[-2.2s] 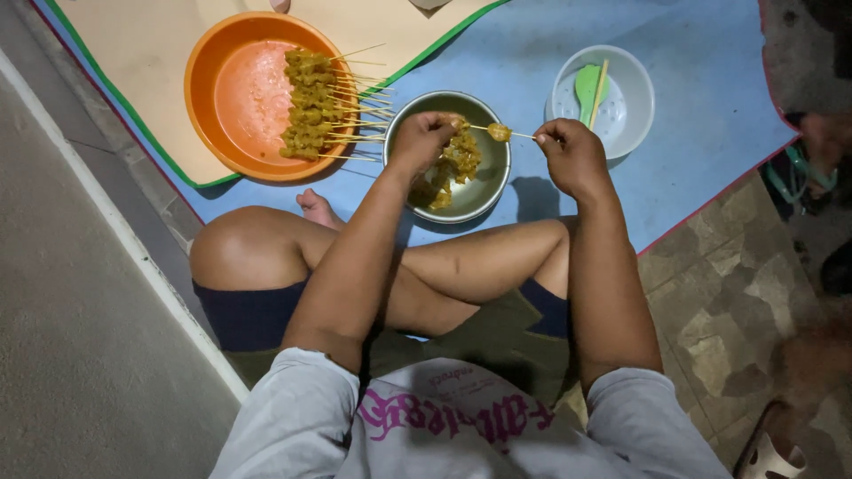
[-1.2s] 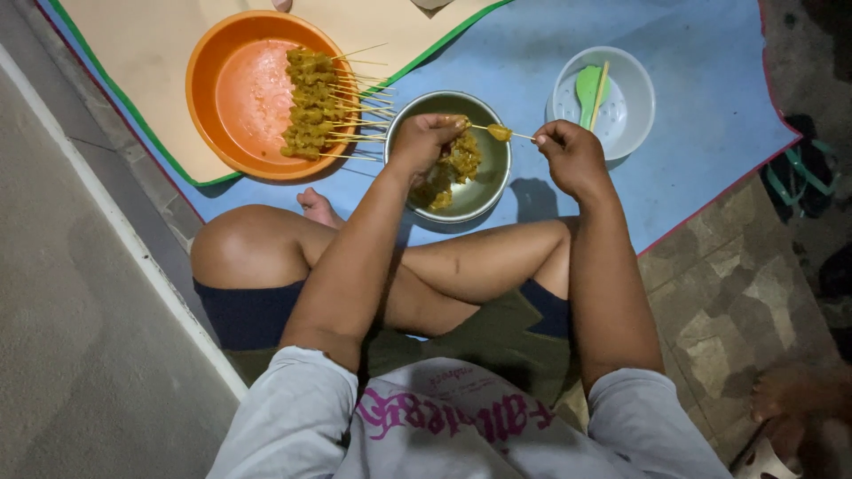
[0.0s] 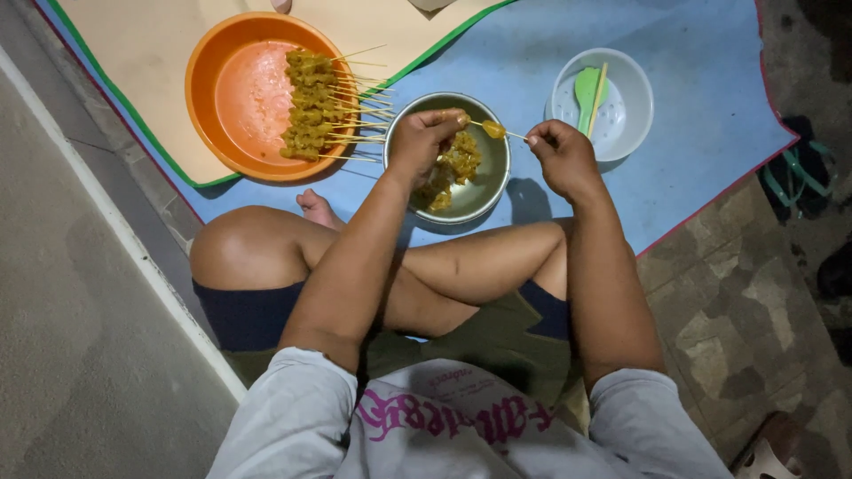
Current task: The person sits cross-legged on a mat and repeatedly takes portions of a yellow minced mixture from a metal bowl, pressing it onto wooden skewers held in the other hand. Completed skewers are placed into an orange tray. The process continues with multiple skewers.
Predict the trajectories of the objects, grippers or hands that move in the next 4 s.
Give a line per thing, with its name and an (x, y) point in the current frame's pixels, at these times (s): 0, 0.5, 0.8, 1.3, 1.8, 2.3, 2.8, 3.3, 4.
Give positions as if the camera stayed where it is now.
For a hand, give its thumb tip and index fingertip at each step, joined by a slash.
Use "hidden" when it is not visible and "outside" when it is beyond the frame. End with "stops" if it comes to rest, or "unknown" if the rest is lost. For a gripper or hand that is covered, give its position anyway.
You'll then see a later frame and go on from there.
left hand: (461, 121)/(459, 115) (470, 130)/(470, 122) (462, 121)/(465, 112) (442, 176)/(442, 166) (445, 178)/(445, 158) (440, 176)/(439, 167) (440, 177)/(437, 173) (436, 173)/(430, 173) (433, 169)/(430, 172)

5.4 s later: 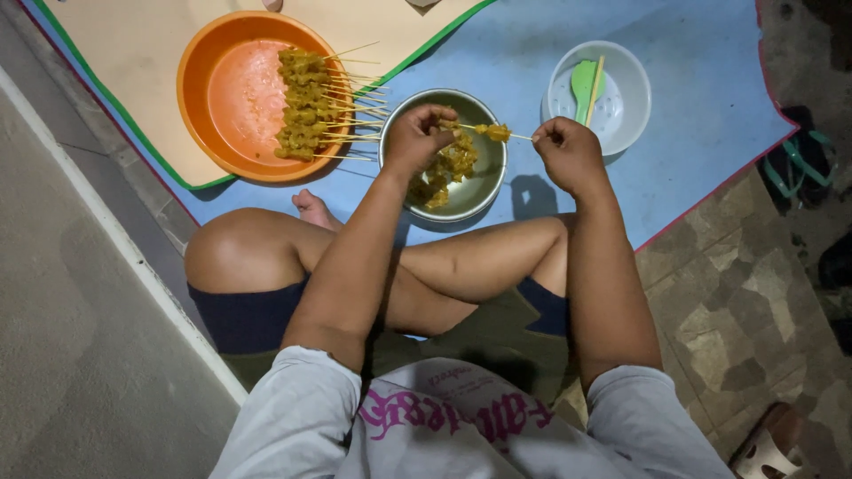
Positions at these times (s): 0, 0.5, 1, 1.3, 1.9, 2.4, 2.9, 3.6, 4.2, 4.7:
left hand: (454, 140)/(454, 113) (456, 132)/(453, 100) (462, 135)/(455, 115) (462, 136)/(457, 119) (467, 148)/(463, 132) (448, 159)/(451, 139) (435, 190)/(434, 180) (443, 203)/(440, 198) (460, 172)/(464, 172) (425, 164)/(419, 157)

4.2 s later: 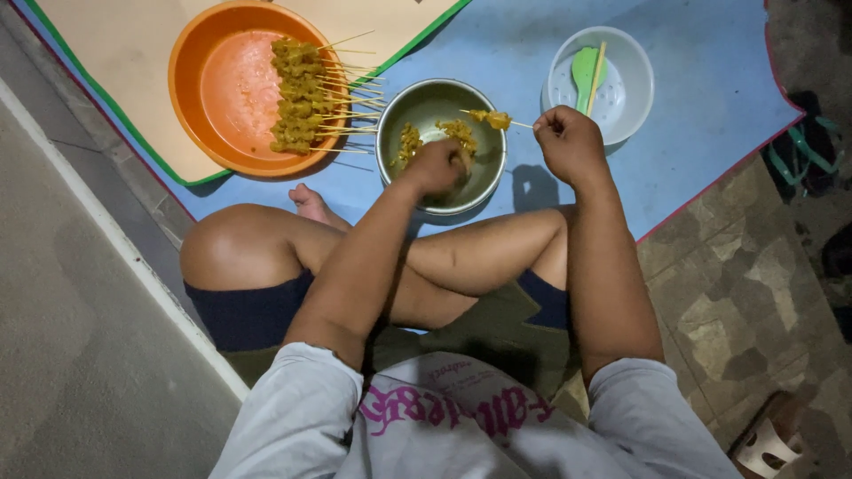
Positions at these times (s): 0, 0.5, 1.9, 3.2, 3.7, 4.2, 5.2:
left hand: (459, 163)/(462, 162) (423, 155)/(417, 148) (444, 174)/(440, 173) (450, 125)/(454, 114) (449, 122)/(454, 109) (451, 123)/(451, 119) (451, 129)/(451, 123)

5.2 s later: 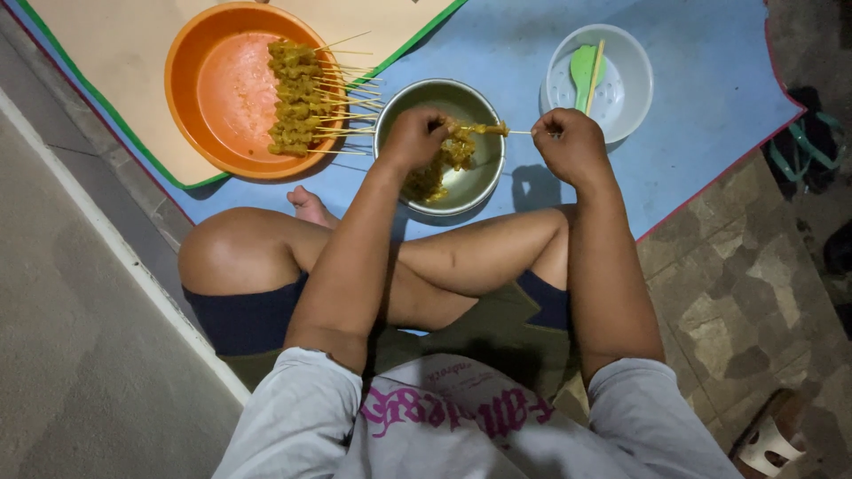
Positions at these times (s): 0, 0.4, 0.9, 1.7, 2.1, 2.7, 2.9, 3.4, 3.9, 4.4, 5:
wooden skewer with yellow meat: (495, 129) (494, 132) (491, 135) (489, 138) (491, 127) (483, 115) (479, 110) (467, 114) (464, 108) (465, 104) (469, 98)
left hand: (450, 130)/(449, 124) (453, 135)/(452, 132) (455, 139)/(450, 141) (458, 143)/(453, 139) (452, 120)/(455, 120) (468, 125)/(463, 109) (472, 120)/(465, 106) (473, 118)/(464, 119) (477, 126)/(471, 117) (467, 156)/(465, 137) (448, 192)/(450, 177)
right hand: (540, 131)/(535, 131) (537, 130)/(533, 132) (535, 132)/(531, 137) (534, 132)/(530, 140) (536, 126)/(532, 133) (525, 122)/(519, 124) (517, 120)/(513, 120) (499, 132)/(496, 131) (500, 138)/(496, 134) (503, 140)/(497, 134) (511, 132)/(509, 124)

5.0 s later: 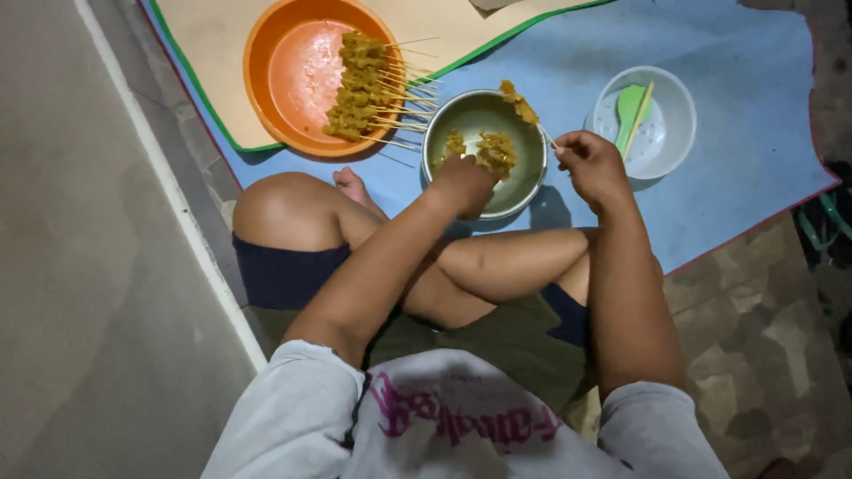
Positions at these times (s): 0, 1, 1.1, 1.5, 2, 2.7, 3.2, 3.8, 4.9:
wooden skewer with yellow meat: (527, 113) (466, 116) (437, 113) (371, 109) (373, 106) hidden hidden hidden hidden
left hand: (487, 200)/(491, 186) (482, 197)/(480, 192) (480, 197)/(475, 196) (487, 193)/(487, 182) (491, 196)/(491, 177) (484, 188)/(483, 186) (484, 193)/(482, 182) (485, 194)/(484, 184) (469, 190)/(464, 187)
right hand: (559, 151)/(558, 144) (513, 131)/(509, 128) (482, 127)/(481, 122) (408, 113)/(407, 114) (431, 110)/(429, 112) (655, 157)/(651, 161) (633, 160)/(637, 159) (642, 161)/(641, 168) (606, 157)/(593, 152)

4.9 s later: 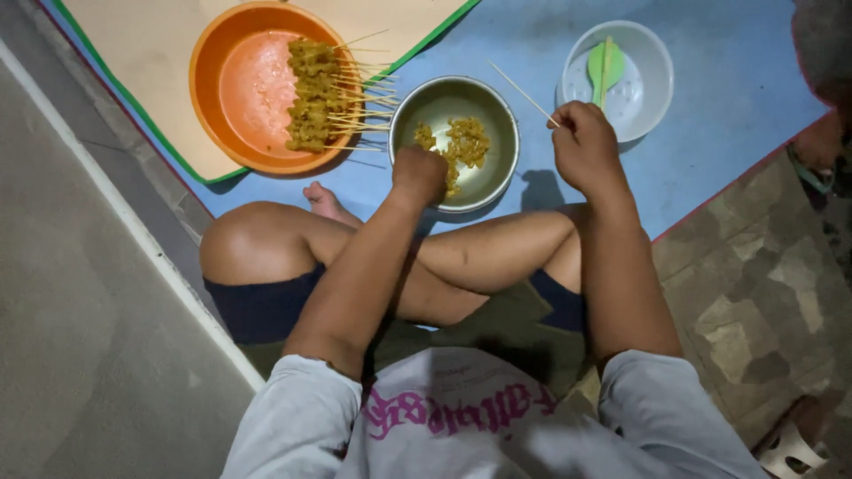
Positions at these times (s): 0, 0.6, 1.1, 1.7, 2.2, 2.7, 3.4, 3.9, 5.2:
bare wooden skewer: (524, 94) (520, 84) (519, 84) (521, 83) (519, 82) (519, 80) (525, 79) (540, 89) (513, 119)
piece of yellow meat: hidden hidden hidden hidden hidden hidden (464, 152) (454, 109) (462, 120)
left hand: (437, 180)/(432, 179) (431, 171)/(427, 175) (427, 166)/(424, 174) (426, 165)/(425, 173) (425, 169)/(426, 176) (433, 174)/(428, 177) (481, 155)/(469, 145) (461, 130)/(461, 103) (467, 127)/(465, 113)
right hand: (564, 128)/(551, 124) (558, 121)/(546, 117) (556, 120)/(543, 118) (558, 122)/(544, 118) (557, 122)/(544, 118) (558, 123)/(545, 119) (564, 123)/(549, 119) (580, 116)/(569, 104) (561, 123)/(555, 118)

